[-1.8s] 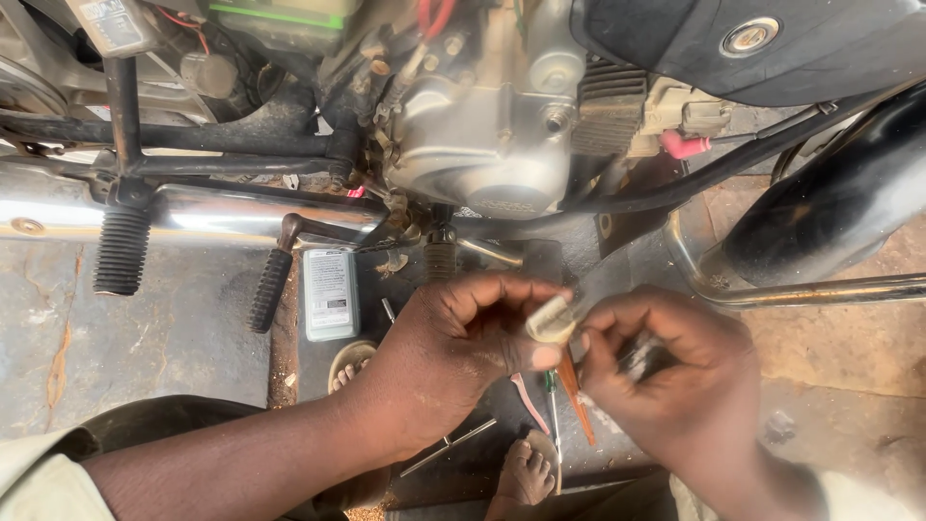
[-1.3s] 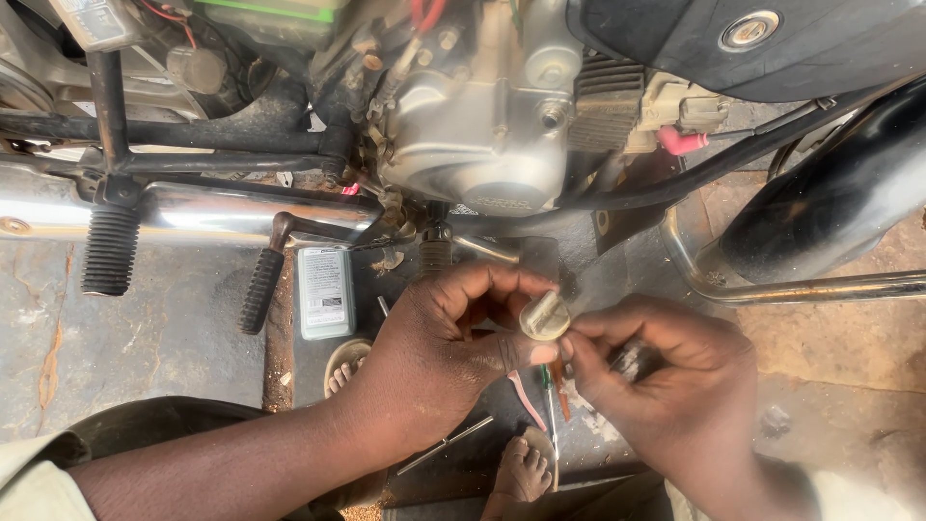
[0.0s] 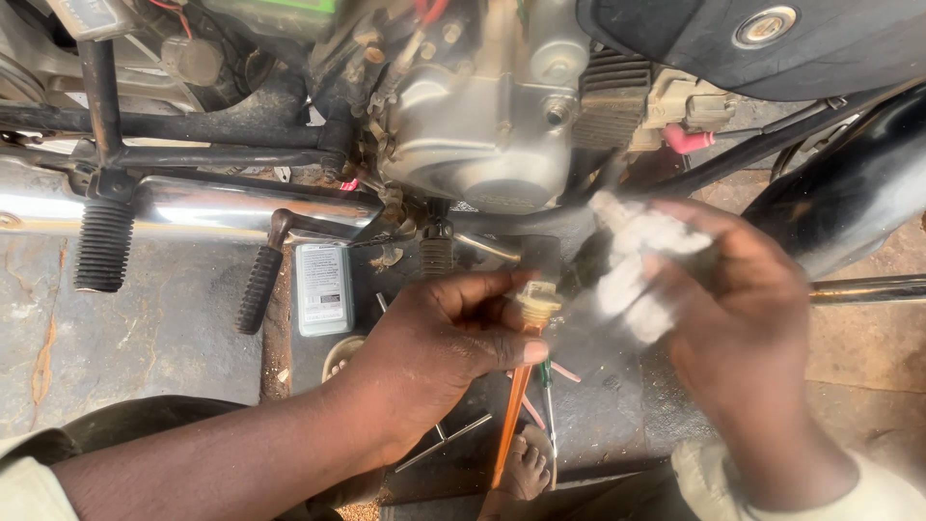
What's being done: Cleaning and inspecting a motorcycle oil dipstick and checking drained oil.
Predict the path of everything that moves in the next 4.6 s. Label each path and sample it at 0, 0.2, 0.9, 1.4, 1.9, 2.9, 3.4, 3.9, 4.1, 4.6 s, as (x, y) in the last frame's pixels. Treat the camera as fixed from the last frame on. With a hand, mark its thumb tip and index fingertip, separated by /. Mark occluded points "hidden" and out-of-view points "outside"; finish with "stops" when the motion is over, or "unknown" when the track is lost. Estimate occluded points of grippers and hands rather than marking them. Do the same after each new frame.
orange oil dipstick with beige cap: (521, 379) (514, 390) (486, 351) (518, 358) (543, 354) (551, 319) (558, 325) (524, 372) (556, 329) (542, 332)
white and dark green cotton rag: (631, 268) (558, 296) (607, 368) (615, 415) (612, 429) (581, 422) (597, 452) (632, 439) (618, 443) (571, 451)
left hand: (543, 353)/(544, 288) (532, 339)/(537, 326) (511, 301)/(552, 318) (512, 308)/(562, 377) (529, 327)/(573, 387) (542, 335)/(553, 370) (562, 345)/(560, 336) (548, 325)/(555, 371) (550, 337)/(550, 391) (553, 344)/(540, 370)
right hand: (630, 279)/(623, 231) (561, 316)/(556, 293) (581, 298)/(562, 280) (574, 335)/(549, 289) (593, 348)/(559, 299) (582, 343)/(548, 293) (594, 351)/(559, 299) (593, 339)/(560, 301) (580, 348)/(553, 317) (573, 356)/(544, 311)

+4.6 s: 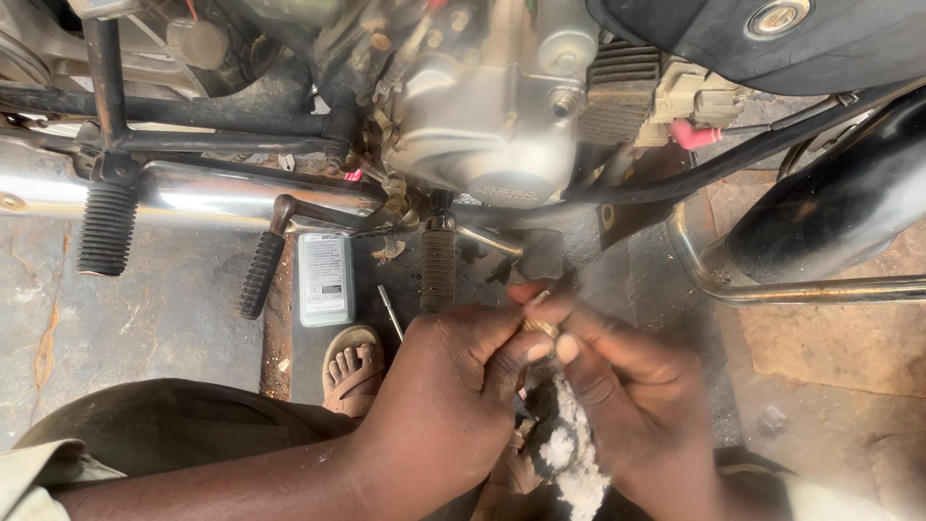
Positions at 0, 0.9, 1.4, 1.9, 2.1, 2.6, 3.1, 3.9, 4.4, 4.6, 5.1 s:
orange oil dipstick with beige cap: (538, 324) (546, 324) (561, 329) (566, 339) (566, 341) (571, 344) (576, 347) (548, 337) (540, 341) (545, 345) (552, 353)
white and dark green cotton rag: (564, 446) (576, 439) (578, 438) (583, 440) (583, 446) (591, 451) (610, 441) (650, 381) (597, 434) (631, 392) (650, 410)
left hand: (549, 336)/(535, 363) (551, 336)/(545, 372) (563, 345)/(563, 346) (568, 353)/(583, 342) (565, 357)/(582, 346) (563, 362)/(576, 362) (557, 353)/(570, 382) (558, 354)/(565, 318) (553, 353)/(544, 326) (551, 346)/(541, 318) (536, 348)/(548, 318)
right hand: (569, 350)/(541, 303) (572, 344)/(541, 300) (579, 346)/(557, 304) (590, 360)/(563, 322) (589, 358)/(559, 324) (595, 365)/(564, 325) (603, 341)/(572, 309) (577, 369)/(582, 328) (555, 367)/(581, 346) (560, 364)/(590, 340) (570, 376)/(597, 356)

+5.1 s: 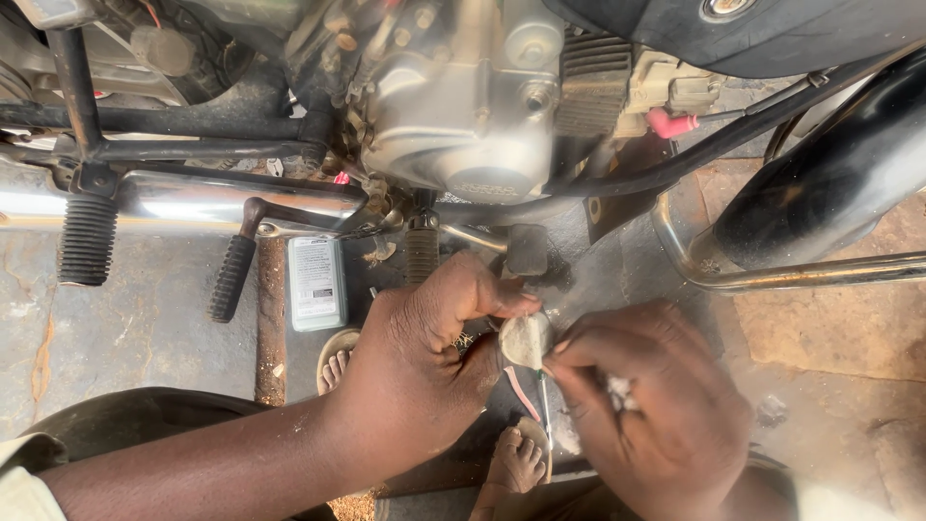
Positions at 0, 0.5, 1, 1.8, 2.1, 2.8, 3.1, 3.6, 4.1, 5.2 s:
orange oil dipstick with beige cap: (524, 342) (522, 351) (544, 333) (543, 339) (542, 330) (552, 327) (557, 333) (552, 328) (527, 312) (518, 320)
white and dark green cotton rag: (619, 394) (621, 387) (623, 380) (607, 418) (592, 395) (572, 420) (578, 425) (577, 426) (582, 381) (522, 327)
left hand: (510, 338)/(518, 306) (498, 340)/(514, 317) (539, 365)/(548, 314) (524, 369)/(532, 359) (513, 363)/(529, 342) (503, 365)/(546, 305) (501, 367)/(546, 308) (513, 362)/(547, 302) (534, 337)/(528, 364) (489, 352)/(508, 361)
right hand: (541, 363)/(566, 342) (545, 356)/(568, 340) (580, 352)/(596, 309) (559, 342)/(563, 347) (554, 346)/(557, 334) (570, 357)/(572, 317) (578, 355)/(581, 324) (570, 360)/(572, 321) (559, 317)/(554, 283) (531, 323)/(516, 307)

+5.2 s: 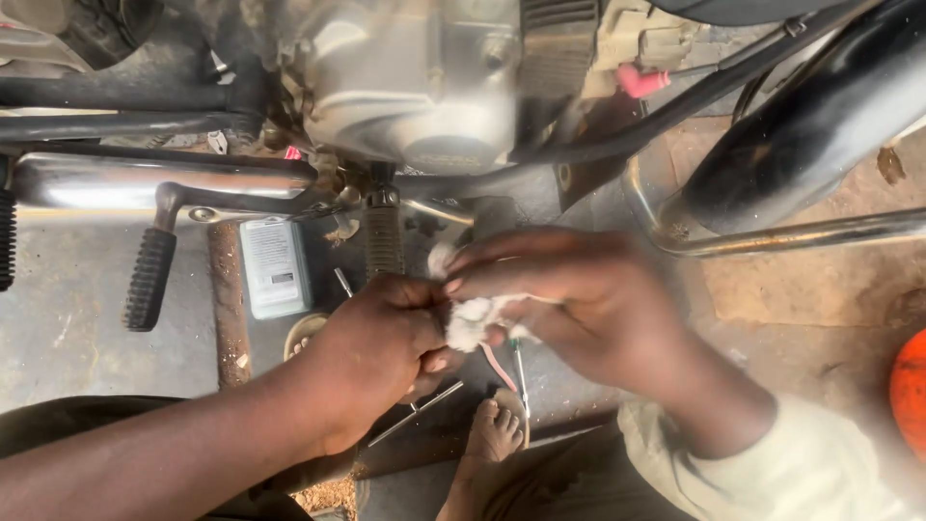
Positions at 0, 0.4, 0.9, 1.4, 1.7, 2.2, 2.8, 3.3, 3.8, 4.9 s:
orange oil dipstick with beige cap: (471, 303) (467, 306) (506, 285) (491, 272) (478, 293) (484, 273) (477, 286) (475, 274) (469, 298) (486, 313)
white and dark green cotton rag: (475, 311) (604, 228) (640, 347) (592, 339) (566, 335) (562, 334) (557, 333) (565, 334) (564, 335) (551, 419)
left hand: (448, 337)/(468, 344) (457, 261)/(508, 303) (487, 290)/(504, 329) (488, 287)/(495, 330) (476, 279)/(488, 326) (479, 300)/(466, 348) (472, 310)/(454, 348) (467, 302)/(448, 333) (495, 320)/(469, 354) (519, 350)/(506, 338)
right hand: (486, 305)/(467, 290) (627, 230)/(609, 231) (619, 269)/(616, 251) (517, 311)/(511, 270) (519, 297)/(541, 293) (496, 316)/(484, 270) (491, 306)/(509, 275) (506, 299)/(511, 260) (514, 295)/(529, 283) (528, 301)/(508, 317)

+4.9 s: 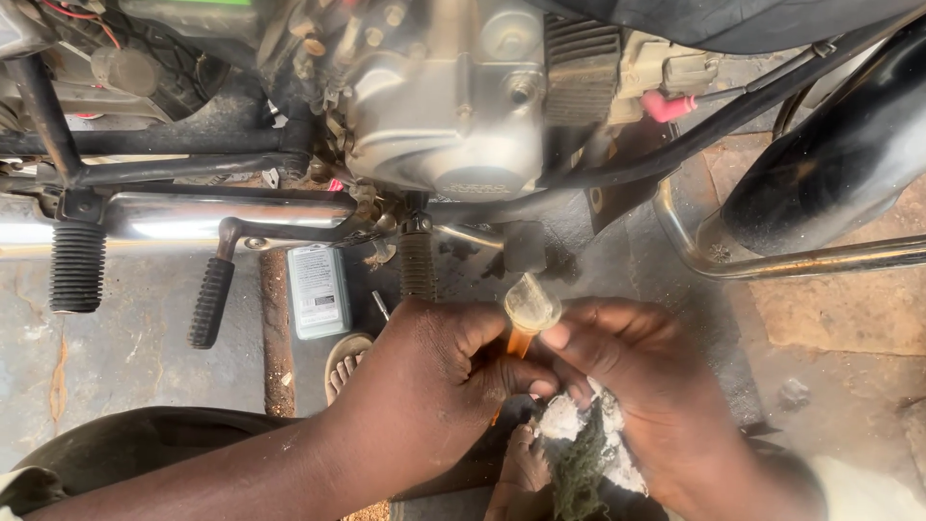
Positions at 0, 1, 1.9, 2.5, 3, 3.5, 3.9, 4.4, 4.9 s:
orange oil dipstick with beige cap: (519, 342) (530, 359) (515, 396) (492, 399) (493, 414) (515, 368) (531, 374) (528, 356) (541, 361)
white and dark green cotton rag: (584, 449) (608, 451) (615, 361) (621, 390) (609, 405) (605, 396) (602, 408) (557, 428) (575, 428)
left hand: (551, 378)/(539, 367) (563, 405)/(568, 388) (531, 392)/(560, 378) (520, 364)/(533, 414) (513, 364)/(534, 452) (530, 397)/(524, 429) (536, 413)/(513, 427) (508, 408)/(481, 392) (497, 436)/(484, 377)
right hand: (560, 330)/(540, 345) (577, 331)/(566, 373) (573, 328)/(556, 268) (556, 365)/(551, 307) (553, 387)/(553, 313) (554, 356)/(545, 306) (568, 354)/(545, 305) (551, 361)/(528, 312) (548, 363)/(536, 323)

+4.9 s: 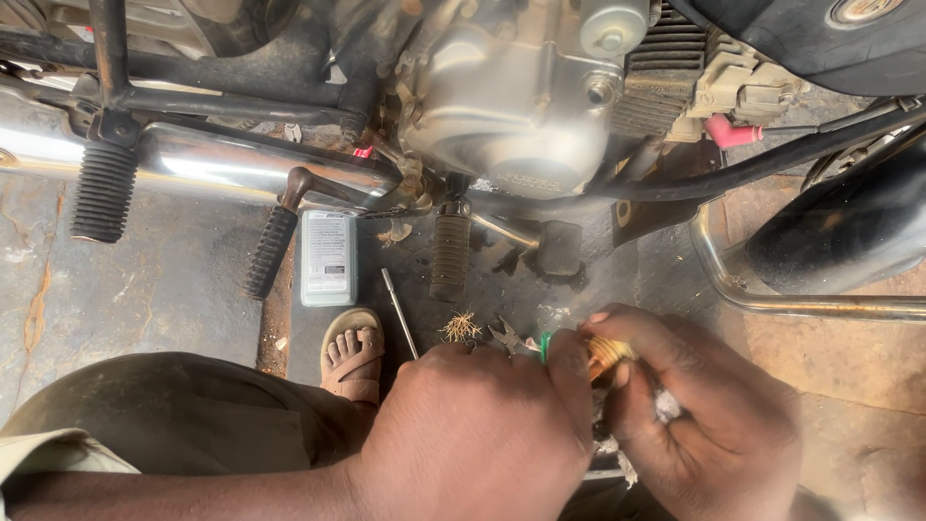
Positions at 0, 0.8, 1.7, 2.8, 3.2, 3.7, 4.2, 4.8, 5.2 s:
orange oil dipstick with beige cap: (602, 356) (609, 354) (600, 339) (598, 335) (606, 334) (601, 335) (594, 338) (603, 348) (562, 385)
white and dark green cotton rag: (637, 427) (658, 386) (617, 449) (616, 450) (620, 448) (614, 440) (618, 435) (627, 444) (638, 443)
left hand: (544, 424)/(534, 364) (596, 379)/(581, 419) (623, 381)/(597, 353) (607, 378)/(572, 351) (611, 377)/(568, 353) (595, 372)/(566, 342) (601, 376)/(566, 362) (599, 394)/(593, 398) (598, 374)/(601, 390)
right hand: (611, 359)/(606, 317) (597, 364)/(600, 300) (639, 352)/(604, 361) (637, 352)/(606, 365) (643, 343)/(584, 317) (646, 336)/(587, 311) (643, 334)/(594, 318) (637, 334)/(581, 324) (629, 338)/(601, 365)

